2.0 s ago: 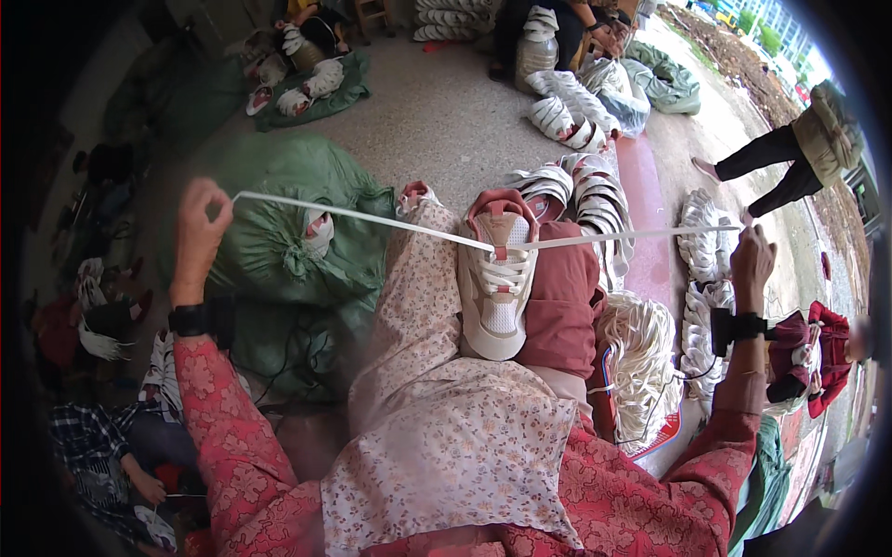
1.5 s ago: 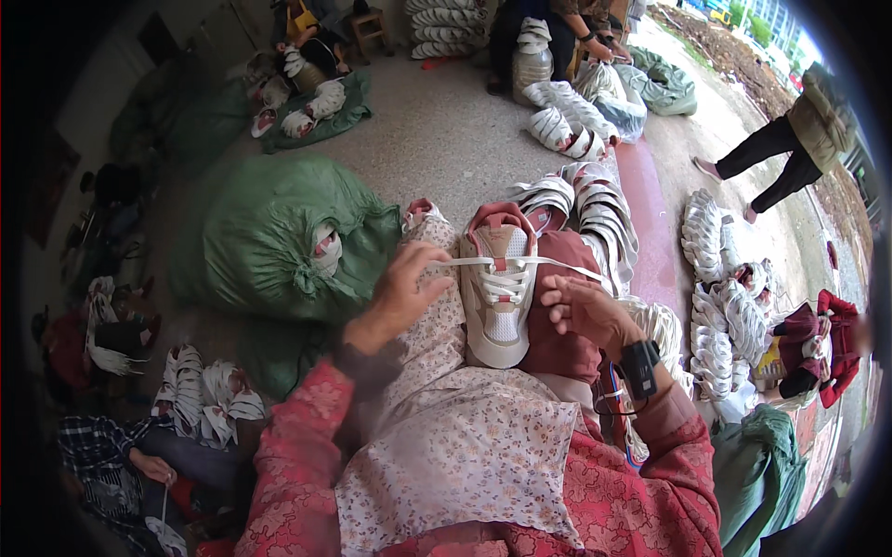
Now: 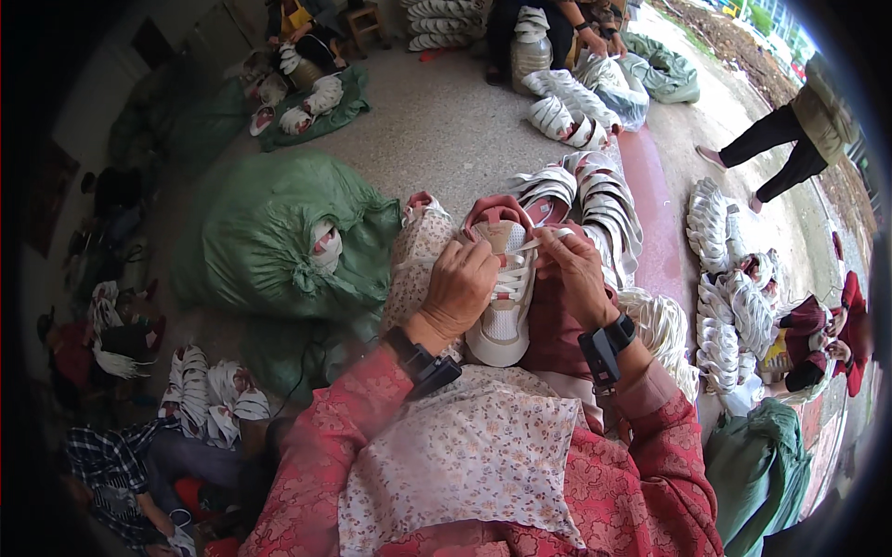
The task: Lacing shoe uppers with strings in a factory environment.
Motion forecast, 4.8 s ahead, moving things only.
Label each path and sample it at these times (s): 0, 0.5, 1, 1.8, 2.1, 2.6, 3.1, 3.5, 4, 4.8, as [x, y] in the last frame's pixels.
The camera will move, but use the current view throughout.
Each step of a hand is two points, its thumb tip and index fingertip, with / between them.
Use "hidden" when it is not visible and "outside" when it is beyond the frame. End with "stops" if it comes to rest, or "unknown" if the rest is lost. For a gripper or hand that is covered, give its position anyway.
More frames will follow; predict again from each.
left hand: [491, 267]/[489, 263] [471, 256]/[456, 261] [445, 257]/[429, 262] [263, 252]/[276, 265] [241, 268]/[251, 256] [240, 276]/[248, 274] [410, 238]/[407, 225] [518, 247]/[521, 243] [514, 256]/[520, 250] [518, 261]/[519, 252]
right hand: [549, 234]/[536, 237] [546, 244]/[537, 238] [542, 244]/[540, 253] [590, 273]/[583, 276] [563, 250]/[556, 249] [701, 294]/[696, 285] [668, 255]/[661, 247] [544, 266]/[538, 277] [540, 267]/[543, 276] [546, 261]/[539, 275]

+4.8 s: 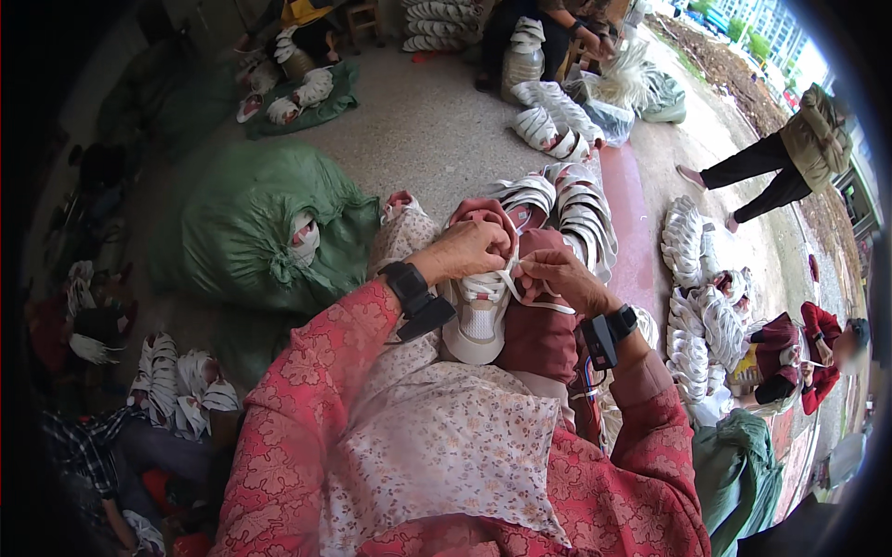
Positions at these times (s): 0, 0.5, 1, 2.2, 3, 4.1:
white flat shoelace: [499, 278] [499, 279] [478, 268] [478, 265] [478, 268] [475, 276]
left hand: [497, 263]/[499, 254] [499, 259]/[501, 253] [324, 107]/[318, 109] [401, 233]/[422, 234] [246, 241]/[258, 223] [446, 267]/[449, 274]
right hand: [525, 263]/[517, 276] [523, 262]/[518, 262] [523, 241]/[509, 248] [496, 251]/[498, 243] [672, 252]/[666, 236] [476, 245]/[476, 243]

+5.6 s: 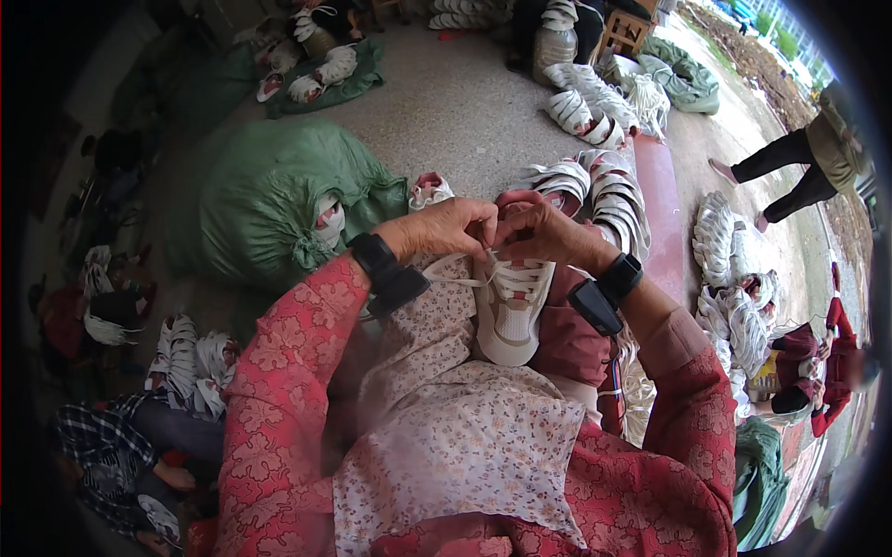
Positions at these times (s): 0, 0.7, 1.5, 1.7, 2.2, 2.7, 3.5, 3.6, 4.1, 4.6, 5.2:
white flat shoelace: [505, 274] [516, 272] [514, 265] [512, 267] [520, 261] [523, 253] [533, 266] [531, 260] [514, 252] [523, 255] [522, 252]
left hand: [482, 261]/[486, 244] [498, 273]/[500, 254] [479, 289]/[472, 277] [475, 288]/[468, 275] [485, 290]/[490, 271] [495, 257]/[506, 235] [572, 266]/[563, 253] [578, 207]/[569, 206] [347, 211]/[363, 206] [340, 187]/[367, 179] [314, 212]/[329, 203]
right hand: [506, 257]/[506, 251] [530, 226]/[529, 229] [523, 234]/[517, 221] [518, 245]/[518, 238] [700, 183]/[705, 184] [692, 222]/[686, 232] [752, 281]/[743, 271] [754, 272]/[746, 256] [615, 281]/[599, 275] [586, 224]/[581, 226] [681, 225]/[671, 211]

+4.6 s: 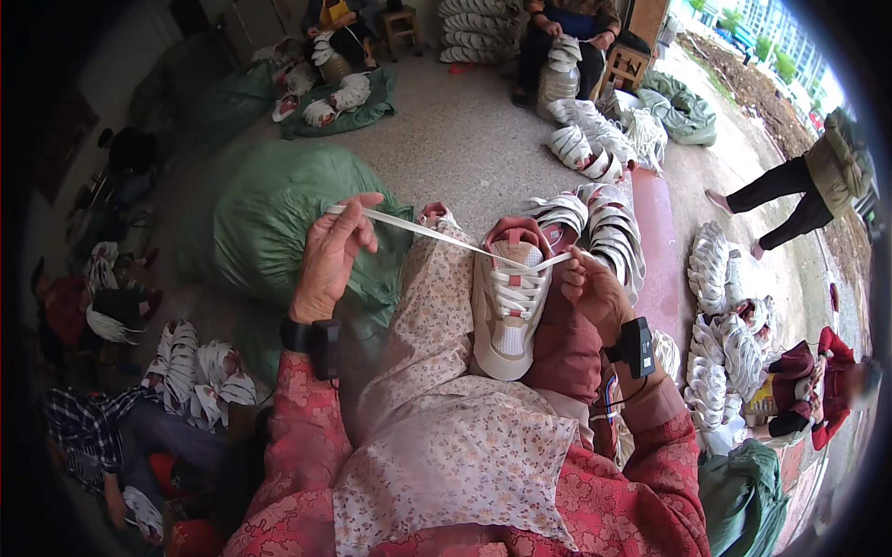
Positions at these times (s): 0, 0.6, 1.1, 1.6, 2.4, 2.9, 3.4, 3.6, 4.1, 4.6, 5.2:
white flat shoelace: [519, 276] [518, 274] [521, 273] [521, 274] [525, 274] [559, 277] [532, 276] [546, 252] [522, 274] [519, 277] [529, 283]
left hand: [356, 204]/[379, 200] [327, 228]/[342, 221] [319, 230]/[322, 213] [302, 225]/[317, 212] [304, 188]/[325, 175] [580, 234]/[588, 202] [581, 362]/[587, 347] [511, 289]/[524, 310] [331, 218]/[347, 212] [327, 225]/[341, 227] [532, 264]/[532, 263]
right hand: [578, 250]/[574, 252] [669, 250]/[659, 237] [686, 245]/[675, 237] [690, 229]/[678, 218] [696, 225]/[680, 210] [648, 165]/[622, 149] [698, 175]/[672, 156] [702, 202]/[684, 191] [672, 259]/[667, 254] [568, 270]/[562, 284] [560, 274]/[564, 291]

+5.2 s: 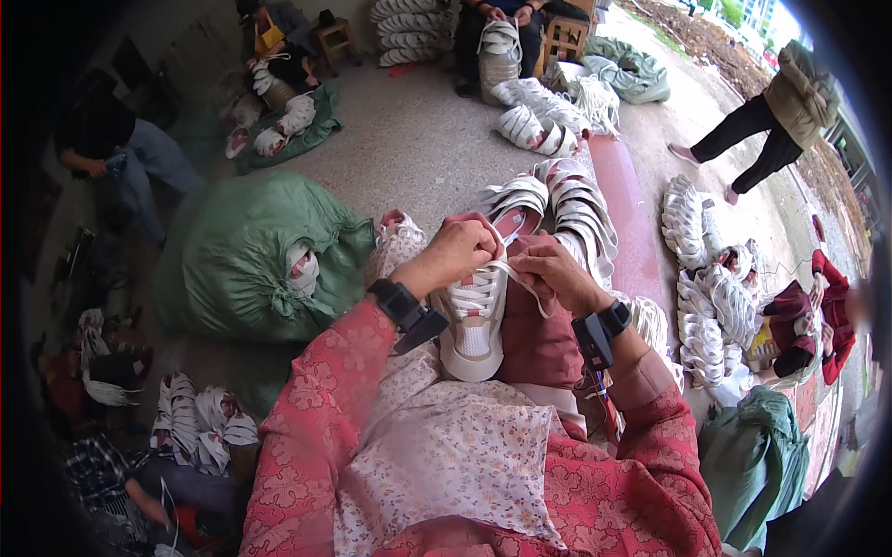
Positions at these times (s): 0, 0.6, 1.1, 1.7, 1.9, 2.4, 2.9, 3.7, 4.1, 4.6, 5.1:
left hand: [487, 256]/[488, 256] [491, 263]/[495, 260] [478, 237]/[475, 234] [422, 301]/[416, 311] [444, 323]/[441, 331] [484, 247]/[491, 239] [488, 252]/[487, 244] [496, 245]/[491, 243] [495, 241]/[494, 241] [496, 251]/[497, 255] [441, 262]/[429, 264]
right hand: [518, 262]/[525, 278] [511, 259]/[510, 263] [522, 214]/[507, 230] [528, 253]/[517, 247] [525, 266]/[519, 258] [508, 268]/[504, 262] [502, 253]/[500, 242] [513, 274]/[510, 263] [506, 275]/[516, 268] [512, 288]/[524, 278] [517, 271]/[526, 260]

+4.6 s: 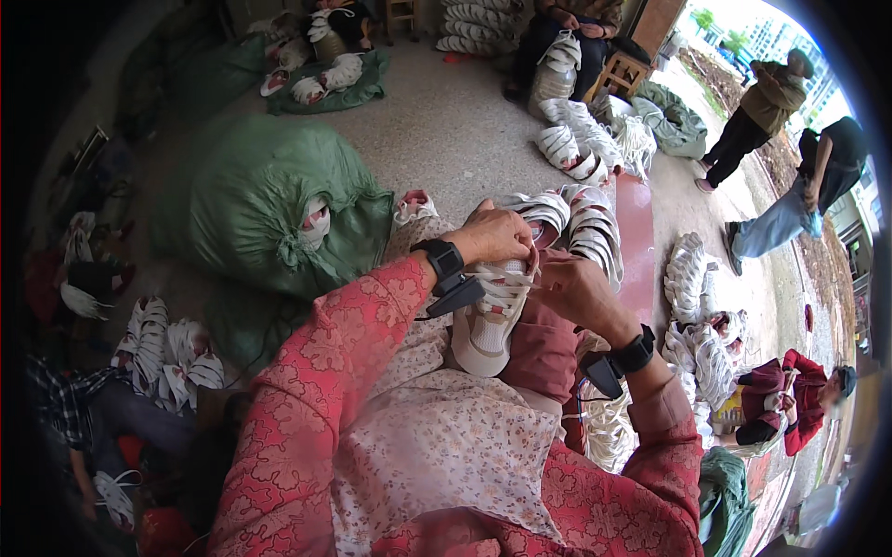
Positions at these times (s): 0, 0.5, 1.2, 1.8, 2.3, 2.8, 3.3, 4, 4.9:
white flat shoelace: [505, 283] [500, 272] [501, 271] [507, 265] [489, 264] [481, 261] [457, 242] [493, 270] [488, 281]
left hand: [525, 256]/[523, 259] [472, 251]/[458, 250] [477, 252]/[471, 251] [406, 204]/[399, 209] [290, 226]/[282, 235] [244, 205]/[248, 205] [260, 158]/[280, 143] [434, 242]/[433, 243] [460, 251]/[458, 256]
right hand: [536, 294]/[549, 288] [536, 279]/[546, 272] [539, 259]/[539, 274] [574, 237]/[570, 236] [770, 517]/[749, 494] outside/[750, 553] [526, 303]/[516, 292] [526, 243]/[516, 235] [480, 257]/[475, 252]

